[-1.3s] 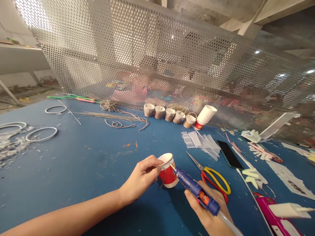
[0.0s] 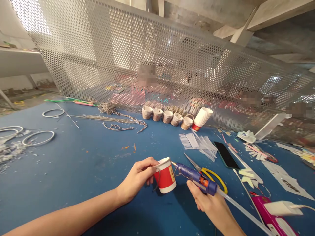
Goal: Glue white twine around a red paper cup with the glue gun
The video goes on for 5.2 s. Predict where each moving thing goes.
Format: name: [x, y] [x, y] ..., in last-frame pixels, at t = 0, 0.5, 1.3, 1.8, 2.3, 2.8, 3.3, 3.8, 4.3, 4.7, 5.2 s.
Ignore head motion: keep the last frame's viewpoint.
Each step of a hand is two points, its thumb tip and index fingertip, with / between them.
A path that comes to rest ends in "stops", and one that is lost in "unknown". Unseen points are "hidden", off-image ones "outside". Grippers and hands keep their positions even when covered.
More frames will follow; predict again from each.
red paper cup: [165, 176] [167, 172] [166, 171] [164, 174] [164, 177] [164, 179] [163, 184] [163, 174] [162, 171] [162, 171] [163, 166]
blue hot glue gun: [194, 177] [185, 167] [180, 165] [176, 164] stops
white twine: [162, 165] [163, 163] [164, 169] [164, 170] [164, 173] [164, 173] [164, 169] [163, 172] [162, 166] [163, 167] [161, 161]
left hand: [157, 168]/[161, 174] [159, 167]/[160, 173] [161, 171]/[160, 180] [161, 173]/[164, 181] [161, 176]/[163, 182] [160, 174]/[160, 184] [158, 171]/[157, 179] [161, 175]/[165, 176] [160, 169]/[158, 172] [162, 171]/[158, 174] [159, 164]/[156, 167]
right hand: [190, 182]/[193, 193] [181, 167]/[181, 168] [167, 178]/[170, 185] [172, 172]/[171, 181] [172, 172]/[172, 182] [173, 171]/[173, 181] [173, 168]/[169, 167] [171, 171]/[167, 177] [170, 169]/[167, 169] [169, 171]/[167, 178] [199, 197]/[202, 203]

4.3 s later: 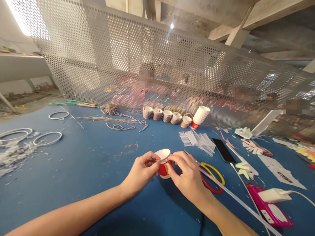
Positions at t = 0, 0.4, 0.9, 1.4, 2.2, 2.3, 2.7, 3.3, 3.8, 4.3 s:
blue hot glue gun: [176, 157] [176, 157] [176, 157] [181, 161] [192, 171] [192, 172] [187, 176] [184, 180] [184, 182] [187, 180]
right hand: [171, 162]/[168, 163] [170, 164]/[168, 170] [198, 187]/[201, 192] [179, 165]/[177, 160] [184, 174]/[184, 177] [183, 176]/[183, 181] [181, 179]/[181, 186] [179, 183]/[181, 187] stops

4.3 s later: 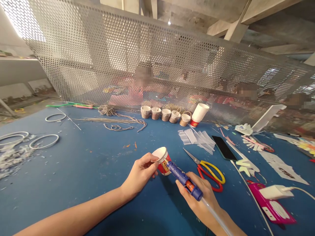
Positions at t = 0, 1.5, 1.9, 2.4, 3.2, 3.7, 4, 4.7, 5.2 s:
red paper cup: [162, 161] [165, 166] [164, 167] [164, 167] [164, 162] [165, 164] [164, 168] [168, 176] [168, 179]
blue hot glue gun: [185, 180] [189, 177] [189, 178] [190, 173] [182, 158] [183, 156] stops
white twine: [161, 158] [162, 159] [162, 159] [162, 159] [161, 156] [164, 162] [165, 167] [168, 171] [168, 172]
left hand: [162, 162]/[160, 166] [159, 162]/[159, 168] [158, 163]/[158, 168] [157, 162]/[158, 167] [159, 160]/[155, 164] [163, 165]/[158, 170] [164, 169]/[162, 175] [166, 175]/[164, 179] [165, 173]/[162, 179]
right hand: [180, 182]/[182, 186] [186, 177]/[184, 184] [185, 178]/[183, 185] [185, 176]/[188, 186] [187, 168]/[195, 170] [168, 172]/[169, 175] [172, 170]/[171, 179] [176, 171]/[175, 180] [177, 170]/[176, 178]

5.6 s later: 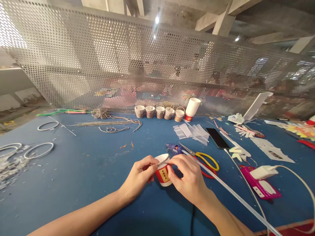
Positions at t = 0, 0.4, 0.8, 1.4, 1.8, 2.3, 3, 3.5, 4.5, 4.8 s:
red paper cup: [163, 170] [165, 168] [164, 170] [164, 173] [163, 172] [164, 173] [163, 166] [163, 162] [160, 158] [161, 159]
white twine: [162, 163] [164, 163] [164, 165] [163, 167] [163, 165] [163, 164] [163, 162] [161, 162] [158, 154] [158, 155]
left hand: [158, 166]/[160, 172] [161, 165]/[163, 171] [162, 168]/[162, 172] [163, 168]/[161, 177] [161, 166]/[158, 174] [162, 165]/[162, 170] [163, 165]/[161, 169] [162, 165]/[158, 168] [158, 157]/[154, 161] [159, 158]/[155, 162]
right hand: [172, 164]/[170, 166] [172, 163]/[169, 166] [172, 164]/[171, 171] [171, 165]/[170, 173] [174, 163]/[171, 169] [174, 165]/[164, 164] [172, 164]/[167, 165] [162, 178]/[160, 182] [180, 156]/[187, 163] [179, 157]/[189, 165]

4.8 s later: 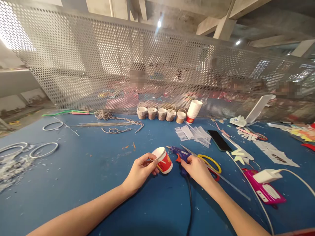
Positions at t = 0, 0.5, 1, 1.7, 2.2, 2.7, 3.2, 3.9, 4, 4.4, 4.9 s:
blue hot glue gun: [182, 156] [195, 145] [184, 169] [177, 175] [178, 176] [180, 175] [178, 176] [187, 161] [187, 157] [182, 157] [179, 155]
left hand: [161, 159]/[157, 163] [160, 160]/[156, 163] [158, 159]/[155, 162] [158, 160]/[155, 163] [158, 161]/[155, 163] [156, 160]/[157, 164] [156, 160]/[157, 164] [153, 158]/[154, 163] [153, 158]/[155, 163] [155, 159]/[156, 165] [159, 161]/[158, 168]
right hand: [181, 158]/[191, 167] [188, 152]/[188, 153] [178, 172]/[181, 177] [174, 178]/[176, 181] [174, 177]/[177, 182] [175, 177]/[178, 182] [174, 177]/[177, 182] [182, 164]/[185, 175] [182, 159]/[181, 167] [178, 160]/[181, 158] [176, 182]/[173, 182]

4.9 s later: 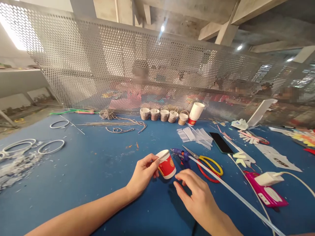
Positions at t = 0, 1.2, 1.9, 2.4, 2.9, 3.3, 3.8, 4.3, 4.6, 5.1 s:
red paper cup: [166, 165] [168, 174] [168, 176] [172, 175] [168, 165] [166, 161] [166, 160] [167, 160] [168, 159] [166, 157]
blue hot glue gun: [182, 157] [182, 157] [182, 157] [182, 157] [182, 157] [182, 157] [182, 157] [182, 157] [185, 158] [189, 154]
white twine: [163, 157] [167, 166] [167, 167] [169, 166] [168, 162] [164, 155] [165, 157] [164, 155] [164, 153] [162, 152]
left hand: [162, 160]/[161, 167] [163, 168]/[166, 173] [161, 168]/[164, 175] [163, 167]/[167, 173] [165, 165]/[165, 168] [164, 159]/[162, 161] [166, 161]/[164, 164] [162, 157]/[161, 161] [165, 157]/[161, 162] [163, 155]/[162, 159]
right hand: [179, 181]/[176, 181] [174, 165]/[174, 172] [177, 166]/[176, 168] [179, 167]/[172, 167] [179, 168]/[173, 163] [177, 170]/[169, 165] [169, 173]/[163, 161] [193, 175]/[193, 183] [186, 163]/[189, 160] [185, 158]/[183, 158]

